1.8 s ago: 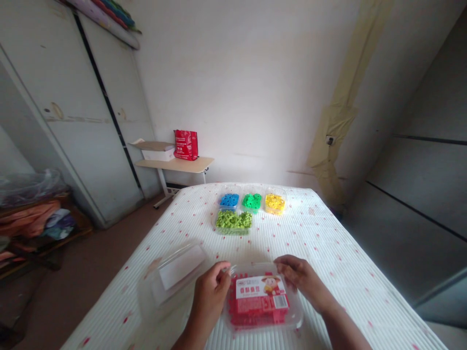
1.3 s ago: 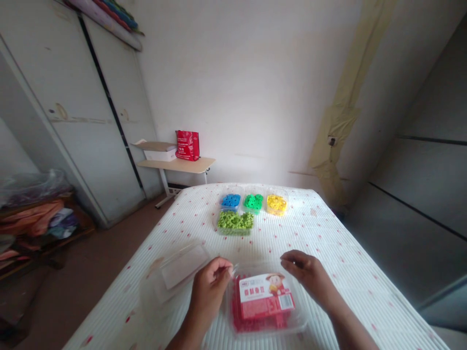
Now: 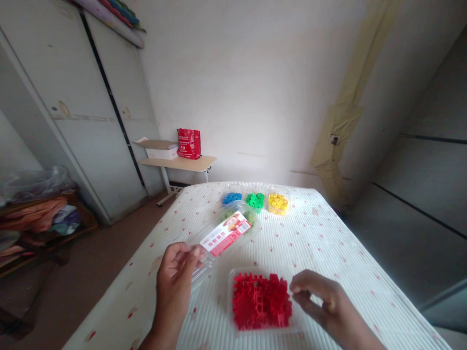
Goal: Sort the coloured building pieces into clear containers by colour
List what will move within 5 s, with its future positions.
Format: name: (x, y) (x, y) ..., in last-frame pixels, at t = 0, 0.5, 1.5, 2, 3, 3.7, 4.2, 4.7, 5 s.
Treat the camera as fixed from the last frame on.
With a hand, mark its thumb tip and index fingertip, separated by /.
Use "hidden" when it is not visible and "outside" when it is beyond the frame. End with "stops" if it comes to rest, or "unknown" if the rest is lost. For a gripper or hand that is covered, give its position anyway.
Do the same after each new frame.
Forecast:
small clear lid with red and white label: (225, 233) (240, 259) (269, 296) (269, 290) (283, 248) (273, 258) stops
clear lid with red and white label: (200, 269) (200, 269) (200, 269) (200, 269) (189, 263) (176, 234) (243, 285) (268, 299) (272, 295)
left hand: (200, 251)/(191, 251) (216, 264)/(211, 266) (239, 270)/(240, 267) (235, 275)/(237, 265) (185, 269)/(195, 257) (169, 237)/(174, 228) (236, 250)/(243, 245) (266, 263)/(274, 267) (252, 266)/(260, 260)
right hand: (296, 294)/(290, 291) (273, 310)/(276, 314) (299, 288)/(294, 280) (293, 275)/(289, 268) (302, 243)/(298, 243) (293, 245)/(291, 246) (276, 251)/(269, 238) (297, 282)/(292, 268) (298, 281)/(297, 270)

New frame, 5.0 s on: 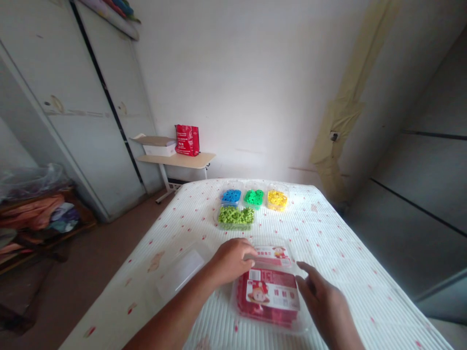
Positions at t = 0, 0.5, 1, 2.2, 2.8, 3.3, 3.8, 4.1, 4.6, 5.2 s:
left hand: (252, 262)/(260, 257) (243, 261)/(250, 257) (246, 258)/(251, 260) (245, 263)/(246, 260) (246, 262)/(248, 263) (248, 264)/(249, 263) (248, 264)/(256, 256) (248, 263)/(261, 257) (249, 265)/(259, 258) (242, 270)/(244, 273)
right hand: (298, 277)/(296, 266) (295, 275)/(291, 266) (296, 275)/(291, 267) (297, 278)/(293, 271) (297, 280)/(293, 271) (294, 278)/(291, 279) (294, 277)/(296, 284) (296, 278)/(295, 286) (297, 283)/(296, 284) (290, 274)/(290, 278)

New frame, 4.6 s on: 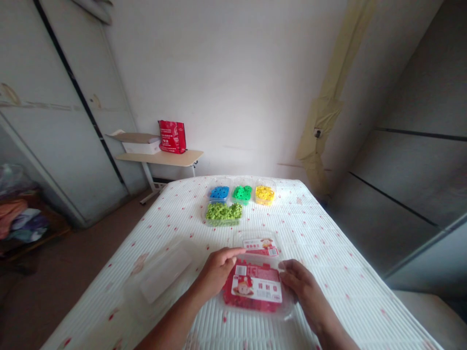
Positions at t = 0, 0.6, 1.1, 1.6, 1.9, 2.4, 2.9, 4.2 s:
clear lid with red and white label: (256, 284) (256, 287) (255, 287) (255, 288) (255, 287) (255, 287) (255, 287) (273, 253)
left hand: (236, 258)/(246, 251) (229, 264)/(232, 267) (227, 265)/(231, 261) (227, 268)/(230, 262) (227, 268)/(230, 261) (227, 268)/(230, 261) (217, 272)/(224, 264) (247, 304)/(256, 301)
right hand: (281, 271)/(280, 272) (275, 263)/(275, 267) (273, 263)/(275, 267) (274, 262)/(274, 266) (273, 264)/(274, 268) (275, 264)/(274, 266) (276, 272)/(274, 262) (294, 251)/(294, 246)

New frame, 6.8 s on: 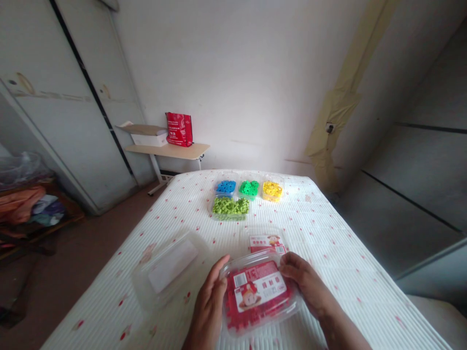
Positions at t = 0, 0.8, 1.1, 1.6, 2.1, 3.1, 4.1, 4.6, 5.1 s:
clear container of red building pieces: (259, 301) (261, 303) (255, 292) stops
clear lid with red and white label: (259, 286) (261, 289) (259, 284) (248, 262) (245, 251) (261, 288) (244, 225) (266, 235) (262, 239)
left hand: (224, 275)/(226, 258) (228, 273)/(230, 261) (226, 271)/(230, 256) (217, 247)/(218, 237) (210, 247)/(210, 234) (228, 311)/(247, 295) (227, 222)/(229, 222) (231, 236)/(232, 232) (231, 262)/(234, 262)
right hand: (281, 269)/(285, 270) (282, 265)/(278, 259) (283, 260)/(282, 261) (282, 265)/(284, 262) (279, 253)/(281, 256) (286, 251)/(282, 251) (286, 233)/(285, 221) (286, 231)/(286, 230) (284, 242)/(287, 238)

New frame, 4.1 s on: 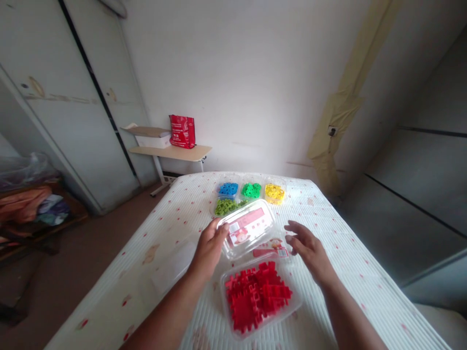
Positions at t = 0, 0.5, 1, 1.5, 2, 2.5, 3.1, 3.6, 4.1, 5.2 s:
clear lid with red and white label: (247, 227) (269, 238) (264, 243) (253, 245) stops
plain translucent lid: (171, 272) (171, 272) (171, 272) (171, 272) (171, 272) (175, 258) (178, 259) (181, 254) (177, 255) (185, 237)
left hand: (230, 225)/(231, 225) (233, 239)/(235, 234) (233, 265)/(236, 265) (242, 272)/(244, 284) (202, 277)/(205, 249) (184, 268)/(193, 247) (182, 281)/(181, 243) (184, 275)/(180, 237) (178, 257)/(174, 229) (183, 240)/(192, 224)
right hand: (289, 236)/(288, 224) (288, 235)/(288, 234) (286, 246)/(289, 242) (275, 247)/(277, 243) (279, 243)/(279, 242) (280, 245)/(278, 243) (280, 244)/(278, 243) (281, 244)/(278, 243) stops

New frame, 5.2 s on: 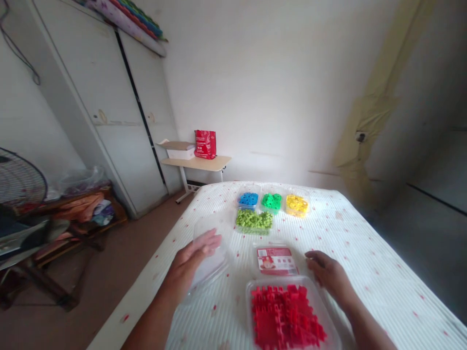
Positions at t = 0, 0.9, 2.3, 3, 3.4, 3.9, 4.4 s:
clear container of red building pieces: (285, 314) (285, 314) (286, 324) (287, 324) (286, 325) (286, 324) (288, 333)
plain translucent lid: (212, 245) (290, 310) (289, 316) (290, 317) (290, 319) (290, 318) (293, 328)
left hand: (210, 248)/(217, 233) (287, 348)/(287, 296) (258, 311)/(258, 282) (258, 318)/(257, 283) (259, 322)/(255, 284) (259, 321)/(246, 277) (257, 328)/(247, 278)
right hand: (308, 258)/(306, 258) (325, 300)/(316, 290) (326, 321)/(308, 285) (315, 310)/(299, 286) (317, 312)/(299, 292) (321, 315)/(299, 291) (334, 349)/(305, 300)

